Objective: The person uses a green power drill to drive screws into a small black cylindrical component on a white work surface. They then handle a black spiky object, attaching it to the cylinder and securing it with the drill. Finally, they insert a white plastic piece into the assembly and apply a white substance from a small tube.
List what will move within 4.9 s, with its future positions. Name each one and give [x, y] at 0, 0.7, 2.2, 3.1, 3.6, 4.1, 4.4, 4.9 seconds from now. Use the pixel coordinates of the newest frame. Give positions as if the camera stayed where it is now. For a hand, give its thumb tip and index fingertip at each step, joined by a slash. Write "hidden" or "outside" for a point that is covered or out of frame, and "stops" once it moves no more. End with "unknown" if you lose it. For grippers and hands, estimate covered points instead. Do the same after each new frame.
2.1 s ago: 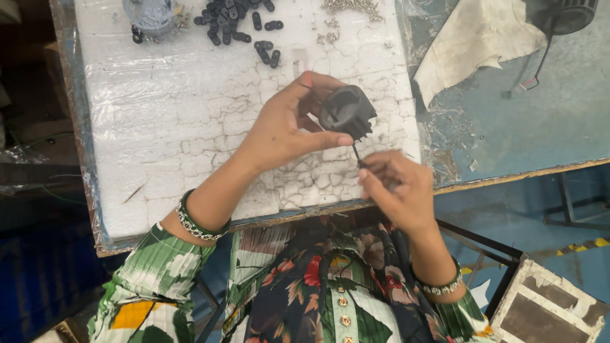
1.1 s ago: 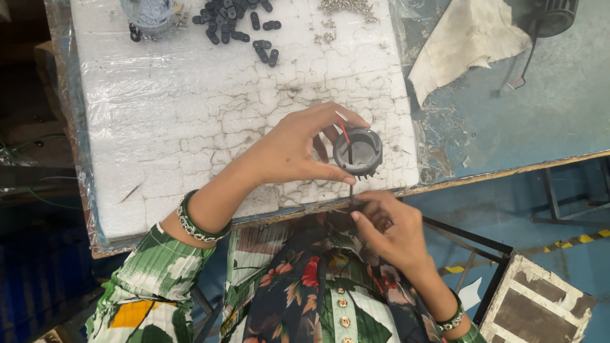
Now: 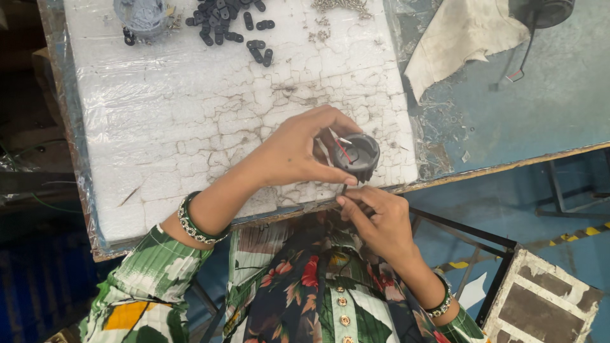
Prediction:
left hand: [351, 184]/[356, 134] [354, 185]/[353, 134] [354, 159]/[347, 150] outside outside outside outside outside
right hand: [343, 201]/[344, 197] [364, 157]/[374, 139] [369, 156]/[369, 152] [370, 151]/[372, 145] [364, 148]/[365, 140] [367, 149]/[368, 141] [367, 150]/[369, 141] [360, 151]/[362, 144]

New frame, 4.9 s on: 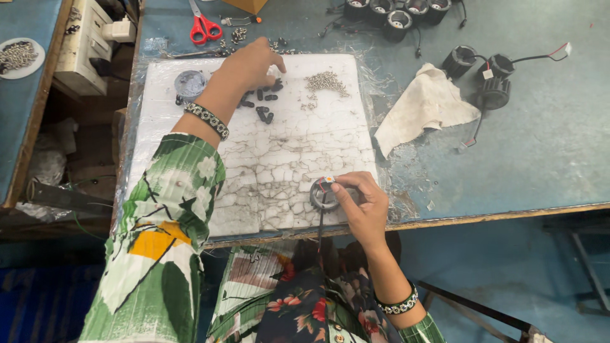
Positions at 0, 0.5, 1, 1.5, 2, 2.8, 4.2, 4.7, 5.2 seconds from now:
white round plastic holder: [278, 69] [276, 76] [274, 116] [309, 148] [304, 151] [314, 161] [320, 178] stops
white round plastic holder: [274, 71] [279, 81] [284, 125] stops
left hand: [269, 83]/[280, 71] [283, 88]/[289, 77] [283, 125]/[287, 107] [310, 158]/[323, 153] [316, 169]/[319, 162] [326, 175]/[328, 168] [328, 197]/[331, 184] [322, 198]/[325, 187] [323, 200]/[326, 188]
right hand: [334, 187]/[336, 181] [335, 190]/[339, 183] [342, 189]/[344, 183] [341, 189]/[341, 183] [340, 189]/[341, 183] [342, 186]/[341, 183] [346, 195]/[349, 189] [345, 198]/[347, 190] [348, 196]/[341, 195]

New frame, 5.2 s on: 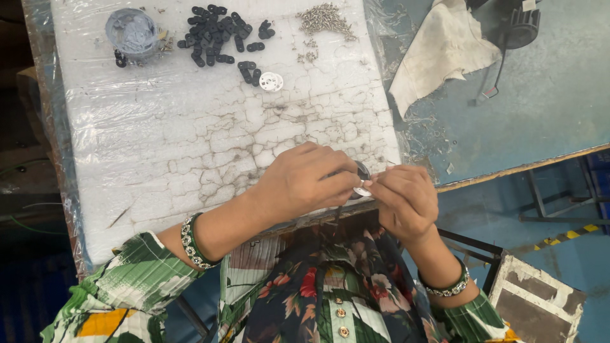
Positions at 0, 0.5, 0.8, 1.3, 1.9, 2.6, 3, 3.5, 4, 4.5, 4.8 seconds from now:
black cylindrical lamp housing with wire: [357, 177] [355, 179] [353, 180] [344, 191] [338, 199] stops
white round plastic holder: [362, 191] [358, 194] [354, 194] [350, 185] [348, 197] [352, 195] stops
thin paste applicator stick: hidden hidden hidden hidden [140, 42] [96, 29] [97, 25] [119, 34] [127, 13] [139, 22] [138, 25]
left hand: [349, 193]/[355, 181] [345, 196]/[355, 185] [342, 194]/[351, 184] [341, 188]/[341, 178] [340, 200]/[344, 190] [343, 203]/[354, 184] [342, 201]/[351, 182] stops
right hand: [374, 183]/[369, 184] [371, 184]/[365, 184] [367, 187]/[364, 187] [356, 193]/[366, 170] [176, 49]/[158, 31] [101, 15]/[94, 9] [104, 13]/[99, 9] [133, 15]/[121, 18] outside outside [142, 9]/[146, 10]

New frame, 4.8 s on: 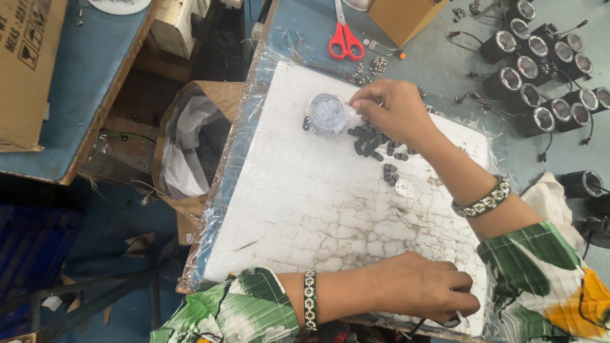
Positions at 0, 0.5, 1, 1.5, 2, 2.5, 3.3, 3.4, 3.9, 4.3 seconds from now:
black cylindrical lamp housing with wire: [449, 318] [449, 316] [451, 317] [451, 316] [451, 317] [449, 317] [457, 297] [458, 294] [464, 301] [463, 301]
white round plastic holder: [462, 319] [463, 317] [465, 318] [462, 316] [463, 317] [462, 317] [456, 302] [460, 301] [465, 304] [465, 305]
thin paste applicator stick: [345, 111] [346, 97] [348, 108] [344, 118] [346, 124] [351, 110] [527, 257] [519, 299] [469, 315] [466, 312]
left hand: [450, 318]/[464, 310] [451, 319]/[465, 308] [453, 317]/[466, 308] [452, 317]/[464, 307] [452, 318]/[461, 309] [452, 317]/[461, 309] [444, 298]/[450, 289] [447, 299]/[456, 291] [451, 302]/[454, 297] [452, 305]/[454, 296]
right hand: [356, 105]/[353, 104] [364, 90]/[361, 88] [367, 101]/[360, 96] [365, 113]/[356, 113] [364, 122]/[361, 119] [372, 110]/[367, 110] [555, 274]/[564, 271] [537, 313]/[543, 311] [477, 328]/[492, 331] [474, 325]/[487, 329]

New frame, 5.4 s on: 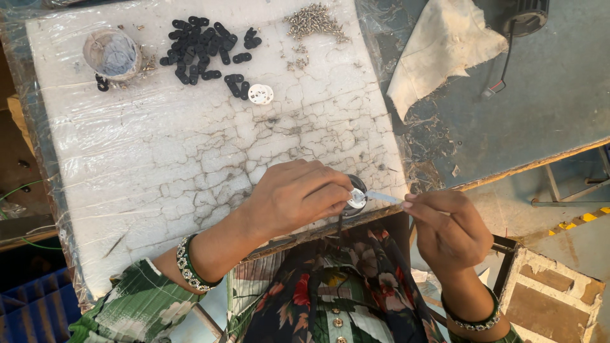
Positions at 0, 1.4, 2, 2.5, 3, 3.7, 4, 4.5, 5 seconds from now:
black cylindrical lamp housing with wire: [353, 195] [355, 195] [343, 216] [342, 202] [341, 185] [355, 188] [356, 189] [355, 192] [346, 195]
white round plastic holder: [356, 198] [360, 204] [355, 212] [350, 203] [344, 193] [354, 197] [356, 198] [354, 205] [353, 191]
thin paste applicator stick: [384, 197] [387, 147] [119, 59] hidden hidden hidden hidden hidden hidden
left hand: [347, 202]/[340, 197] [350, 209]/[345, 196] [347, 216]/[346, 200] [345, 209]/[337, 196] [332, 193]/[331, 187] [340, 204]/[343, 194] [341, 203]/[343, 197] [340, 209]/[345, 198] [347, 198]/[340, 185]
right hand: [412, 198]/[409, 203] [408, 150]/[409, 146] [137, 43]/[127, 48] [160, 70]/[124, 32] [380, 176]/[374, 168] [358, 203]/[371, 195] [359, 202]/[373, 197] [361, 201]/[370, 200] [360, 200]/[365, 195]

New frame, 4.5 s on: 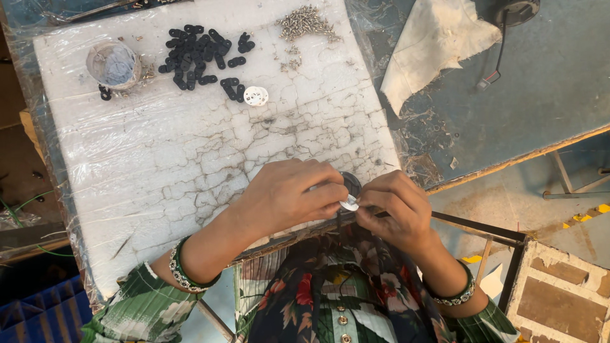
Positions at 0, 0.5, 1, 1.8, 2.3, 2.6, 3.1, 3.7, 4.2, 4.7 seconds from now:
white round plastic holder: [350, 203] [349, 190] [347, 186] [347, 196] [348, 193] [346, 193] [342, 193] [340, 192] [340, 190] [338, 188]
left hand: [336, 208]/[340, 197] [342, 197]/[335, 184] [342, 185]/[335, 180] [339, 194]/[337, 197] [341, 194]/[333, 197] [341, 196]/[330, 193] [337, 193]/[328, 192] [334, 216]/[333, 184] [333, 220]/[331, 191] [326, 226]/[333, 192]
right hand: [357, 198]/[365, 197] [357, 198]/[362, 193] [359, 193]/[357, 189] [361, 199]/[358, 198] [361, 198]/[358, 192] [359, 198]/[359, 189] [348, 206]/[353, 192] [340, 213]/[352, 196] [345, 210]/[351, 195] [350, 215]/[362, 190]

